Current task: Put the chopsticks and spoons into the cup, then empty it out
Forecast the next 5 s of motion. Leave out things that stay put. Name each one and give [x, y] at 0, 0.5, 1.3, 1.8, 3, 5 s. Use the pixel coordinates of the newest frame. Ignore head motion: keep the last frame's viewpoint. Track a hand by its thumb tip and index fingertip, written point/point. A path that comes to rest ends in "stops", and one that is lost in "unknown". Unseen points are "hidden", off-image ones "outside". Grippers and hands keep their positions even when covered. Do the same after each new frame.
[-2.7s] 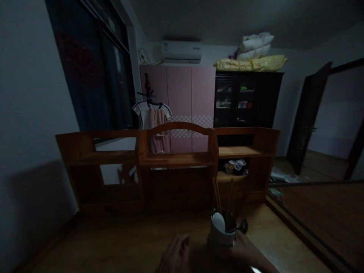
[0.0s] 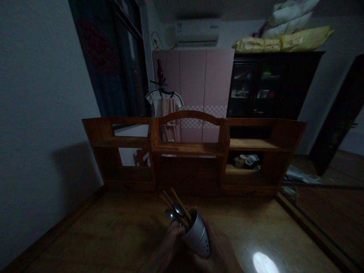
white cup: [196, 235] [195, 236] [200, 230] [201, 228] [201, 226] [209, 222]
bunch of chopsticks and spoons: [178, 212] [178, 212] [173, 215] [173, 214] [168, 212] [103, 242]
left hand: [188, 229]/[193, 208] [186, 220]/[191, 208] [173, 220]/[175, 200] [174, 215]/[173, 198] [167, 207]/[165, 199] [115, 222]/[117, 216]
right hand: [197, 252]/[195, 214] [199, 255]/[195, 216] [205, 245]/[201, 211] [205, 241]/[201, 209] [205, 239]/[203, 208] [214, 235]/[213, 206]

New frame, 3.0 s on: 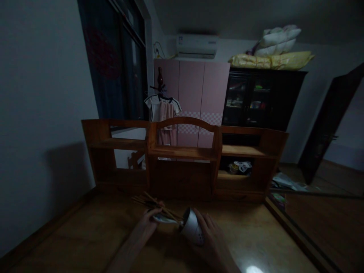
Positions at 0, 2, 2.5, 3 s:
white cup: [192, 227] [200, 223] [205, 218] [153, 214]
bunch of chopsticks and spoons: [161, 212] [94, 242] [75, 258] [75, 258]
left hand: [160, 209]/[159, 202] [107, 224]/[109, 218] [110, 229]/[109, 217] [108, 240]/[121, 227]
right hand: [196, 241]/[195, 209] [205, 236]/[205, 208] [206, 231]/[212, 207] [146, 229]/[157, 203]

